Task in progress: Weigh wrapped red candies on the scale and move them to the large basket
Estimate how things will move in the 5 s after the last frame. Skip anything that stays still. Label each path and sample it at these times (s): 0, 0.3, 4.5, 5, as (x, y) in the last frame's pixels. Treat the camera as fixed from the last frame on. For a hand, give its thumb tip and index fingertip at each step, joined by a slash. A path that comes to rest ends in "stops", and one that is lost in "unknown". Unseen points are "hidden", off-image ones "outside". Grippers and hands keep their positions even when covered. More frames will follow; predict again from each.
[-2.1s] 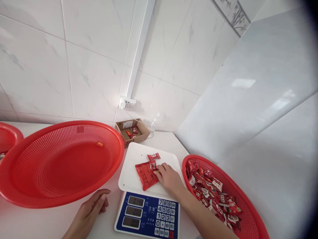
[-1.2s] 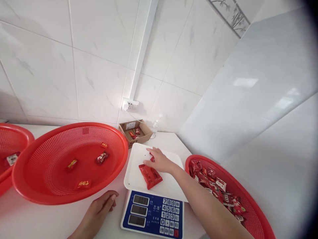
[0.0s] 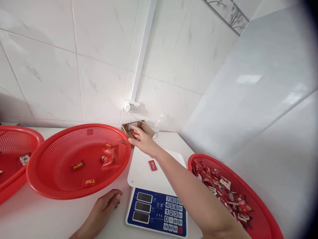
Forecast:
large red snack packet: (110, 158) (102, 169) stops
small red candy with white label: (124, 162) (113, 161) stops
right hand: (129, 140)/(131, 128) (151, 167)/(146, 159) (212, 165)/(206, 163) (221, 201)/(215, 197)

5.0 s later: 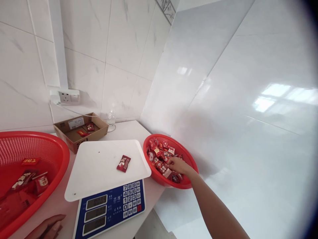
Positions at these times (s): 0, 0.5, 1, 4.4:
flat plain red packet: hidden (173, 164) (135, 158) (97, 163)
right hand: (168, 168)/(165, 167) (175, 160)/(172, 156) (139, 149)/(138, 147) (163, 144)/(162, 145)

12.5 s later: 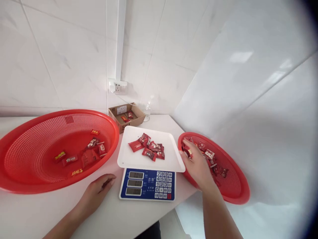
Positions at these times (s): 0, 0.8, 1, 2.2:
left hand: (113, 180)/(116, 179) (115, 179)/(116, 179) (115, 179)/(116, 179) (159, 164)/(158, 148)
right hand: (181, 151)/(182, 141) (193, 168)/(193, 166) stops

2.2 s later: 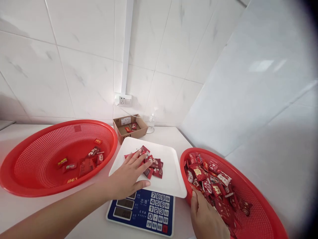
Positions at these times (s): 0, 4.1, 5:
large red plastic basket: (60, 157) (61, 151) (61, 151)
red candy with white print: (145, 151) (137, 152) hidden
dark red wrapped candy: (148, 172) (138, 170) (138, 170)
left hand: (149, 182)/(152, 163) (97, 144)/(100, 133) (151, 157)/(152, 154)

